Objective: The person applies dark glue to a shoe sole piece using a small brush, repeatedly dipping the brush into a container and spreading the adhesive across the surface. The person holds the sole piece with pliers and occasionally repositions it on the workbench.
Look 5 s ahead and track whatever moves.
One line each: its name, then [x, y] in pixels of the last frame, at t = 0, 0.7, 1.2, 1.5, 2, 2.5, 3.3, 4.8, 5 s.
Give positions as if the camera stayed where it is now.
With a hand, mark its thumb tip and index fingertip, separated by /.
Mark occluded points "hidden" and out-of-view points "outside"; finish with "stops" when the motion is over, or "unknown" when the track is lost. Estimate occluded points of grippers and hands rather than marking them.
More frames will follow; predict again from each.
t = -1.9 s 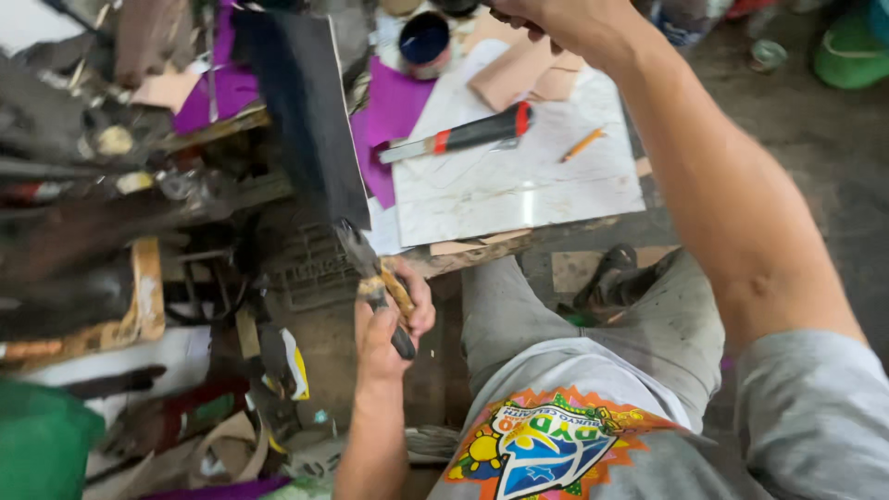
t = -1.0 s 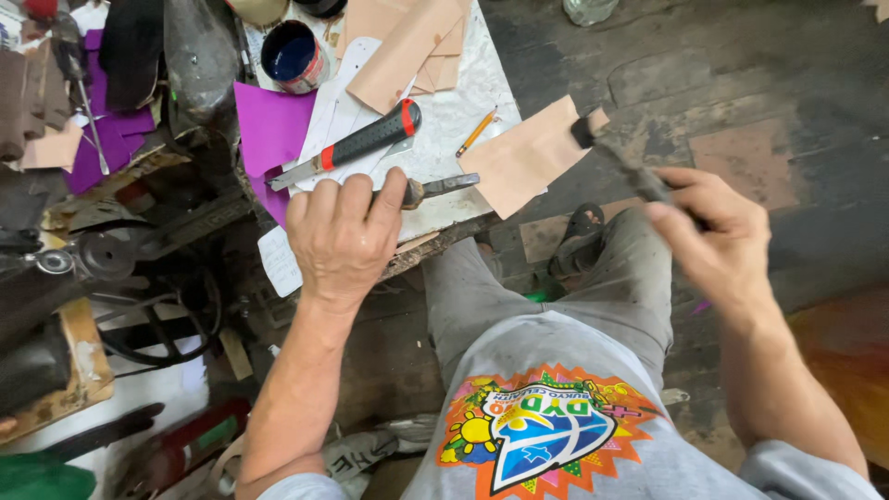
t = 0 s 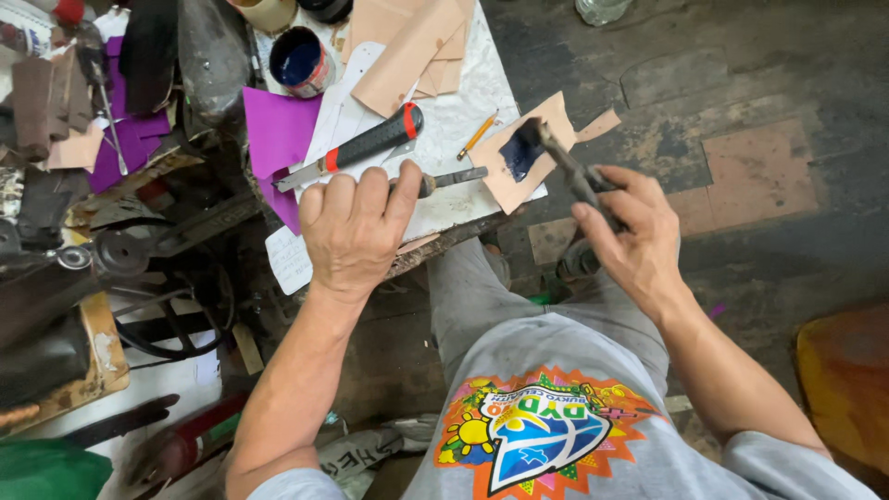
rectangular leather sole piece: [525, 153] [536, 152] [547, 147] [543, 152] [544, 154] [517, 166] [502, 165] [507, 147] [510, 144]
pliers with worn yellow handles: [425, 185] [433, 181] [439, 182] [436, 182] [438, 187] [421, 195] [406, 195] [412, 180] [414, 179]
dark pincers with dauber tip: [574, 174] [564, 172] [546, 180] [540, 189] [546, 182] [585, 166] [563, 174] [548, 187] [540, 203]
left hand: [393, 172]/[408, 165] [397, 170]/[414, 162] [408, 171]/[419, 159] [405, 174]/[417, 161] [412, 176]/[419, 162] [390, 180]/[402, 172] [377, 182]/[387, 174] [380, 171]/[394, 163] [382, 169]/[396, 159]
right hand: [574, 214]/[592, 216] [564, 216]/[587, 211] [556, 218]/[578, 211] [552, 220]/[576, 215] [556, 222]/[578, 217] [582, 200]/[603, 202] [569, 205]/[591, 207] [558, 220]/[575, 217] [557, 230]/[575, 225]

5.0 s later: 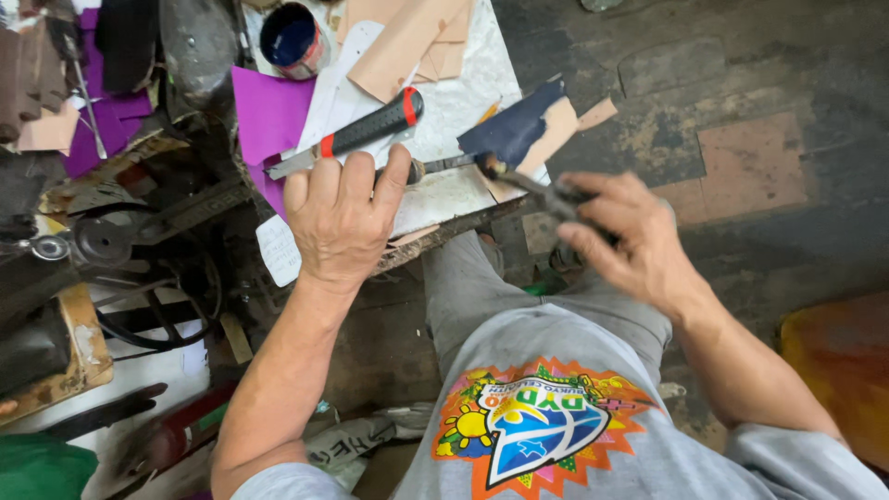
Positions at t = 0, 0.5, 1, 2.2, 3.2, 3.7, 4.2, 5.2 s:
rectangular leather sole piece: [518, 136] [519, 137] [517, 135] [520, 134] [496, 144] [477, 152] [451, 157] [482, 148]
pliers with worn yellow handles: [417, 171] [422, 171] [417, 168] [417, 169] [396, 184] [381, 202] [362, 212] [383, 198]
dark pincers with dauber tip: [545, 197] [547, 196] [554, 210] [553, 224] [572, 183] [341, 11] outside [568, 167]
left hand: [383, 161]/[397, 150] [387, 161]/[401, 150] [384, 154]/[397, 146] [383, 158]/[396, 150] [368, 180]/[378, 166] [351, 202]/[358, 185] [326, 204]/[340, 196] [352, 200]/[365, 185]
right hand: [561, 226]/[580, 220] [567, 224]/[586, 221] [569, 240]/[585, 236] [563, 252]/[580, 245] [581, 210]/[604, 212] [378, 31]/[401, 11] [365, 13]/[407, 9] [582, 188]/[598, 180]

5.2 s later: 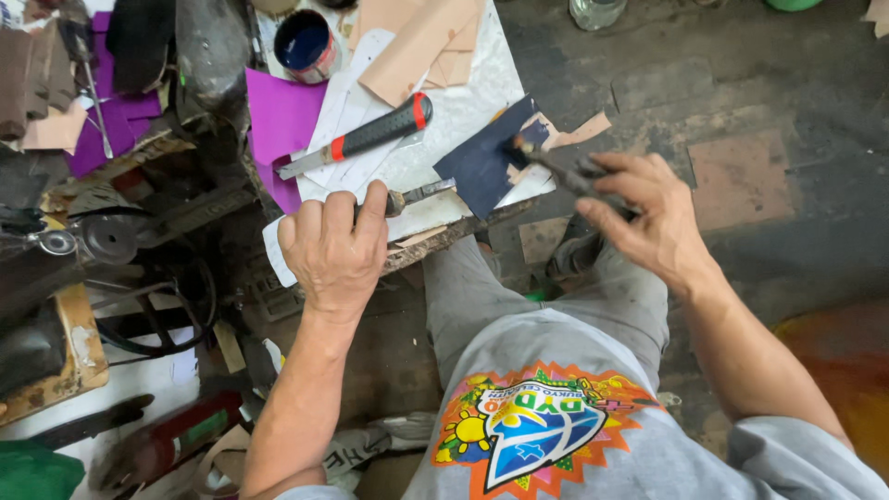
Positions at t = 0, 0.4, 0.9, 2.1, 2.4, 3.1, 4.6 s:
dark pincers with dauber tip: [571, 176] [581, 164] [584, 161] [568, 211] [610, 164] [613, 162] [614, 170]
right hand: [585, 197]/[599, 189] [583, 182]/[599, 176] [582, 192]/[600, 186] [578, 235]/[591, 224] [608, 191]/[627, 186] [608, 185]/[627, 180] [612, 198]/[628, 194]

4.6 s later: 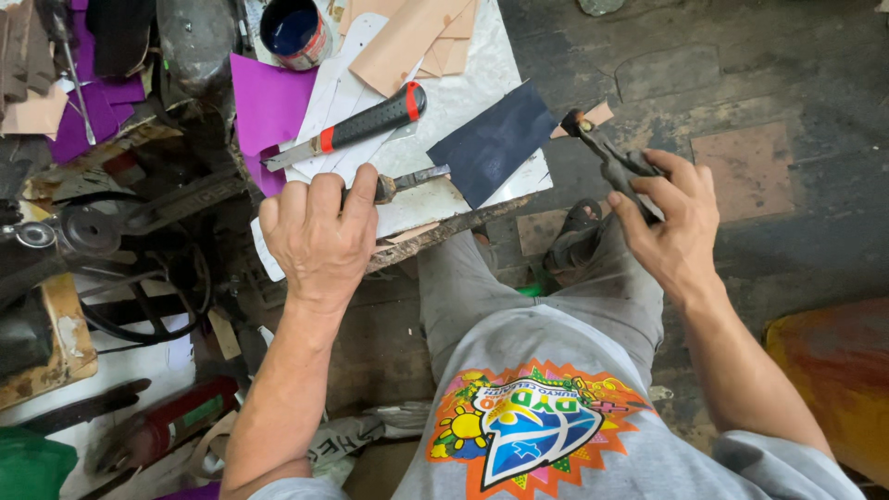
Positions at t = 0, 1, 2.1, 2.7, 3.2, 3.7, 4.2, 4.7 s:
pliers with worn yellow handles: [386, 187] [404, 189] [392, 188] [414, 246] [429, 246] [436, 245] [429, 252] [427, 258]
dark pincers with dauber tip: [614, 165] [554, 167] [639, 149] [634, 159] [556, 203] [531, 231] [592, 174] [597, 157]
left hand: [347, 185]/[367, 168] [366, 185]/[387, 174] [381, 210]/[373, 173] [422, 265]/[410, 283] [435, 260]/[431, 288] [439, 258]/[432, 288] [435, 269]/[426, 299] [431, 274]/[425, 300]
right hand: [611, 194]/[627, 191] [551, 201]/[569, 191] [639, 181]/[652, 176] [630, 203]/[647, 193] [554, 239]/[572, 228] [541, 257]/[557, 246] [589, 213]/[598, 199] [593, 192]/[610, 185]

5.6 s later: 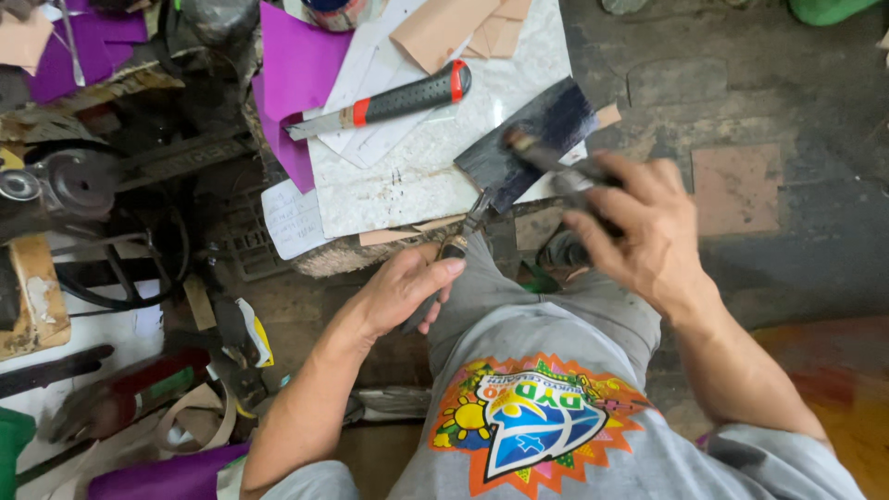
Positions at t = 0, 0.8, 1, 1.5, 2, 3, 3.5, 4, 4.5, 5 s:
pliers with worn yellow handles: [456, 246] [455, 250] [456, 251] [455, 252] [453, 251] [427, 252] [429, 229] stops
dark pincers with dauber tip: [567, 178] [518, 197] [527, 169] [569, 169] [596, 180] [594, 181] [593, 182] [571, 207] [547, 243] [550, 231]
left hand: [461, 266]/[445, 288] [461, 269]/[443, 290] [462, 270]/[444, 292] [462, 279]/[456, 290] [456, 286]/[456, 252] [424, 278]/[413, 292] [425, 253]/[412, 271] [423, 250]/[415, 263] stops
right hand: [576, 208]/[592, 197] [536, 222]/[553, 207] [537, 209]/[556, 200] [570, 220]/[583, 210] [592, 216]/[606, 203] [597, 212]/[612, 202] [600, 212]/[613, 203] [571, 248]/[585, 237] [562, 273]/[571, 262] [563, 266]/[574, 250]

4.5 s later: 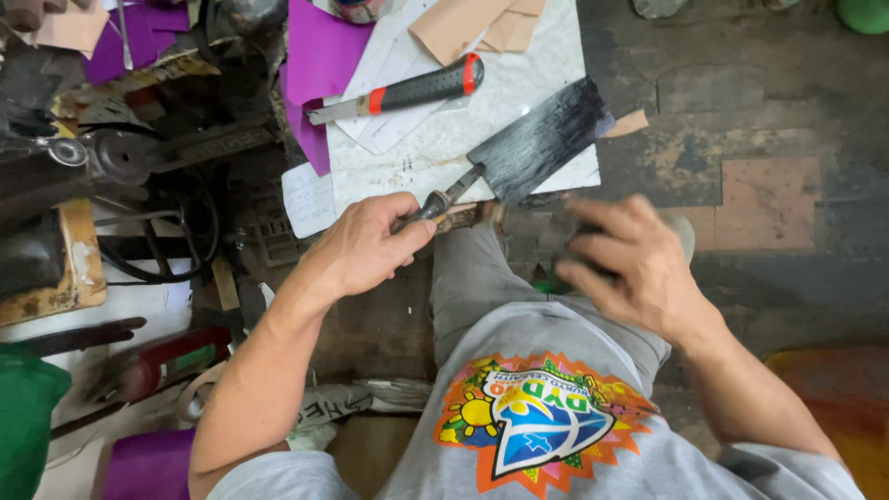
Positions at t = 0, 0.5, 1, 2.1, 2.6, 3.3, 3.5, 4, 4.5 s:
dark pincers with dauber tip: [549, 229] [552, 217] [546, 208] [626, 180] [608, 190] [591, 204] [615, 157] [606, 133] [637, 131]
left hand: [430, 230]/[422, 243] [429, 229]/[421, 243] [429, 226]/[406, 240] [431, 225]/[403, 243] [430, 228]/[422, 243] [427, 228]/[421, 244] [427, 227]/[405, 243] stops
right hand: [562, 259]/[572, 249] [563, 252]/[576, 237] [571, 240]/[582, 230] [628, 217]/[645, 202] [598, 226]/[617, 223] [590, 229]/[606, 226] [605, 193]/[622, 195] [596, 172]/[609, 166] [627, 168]/[648, 156]

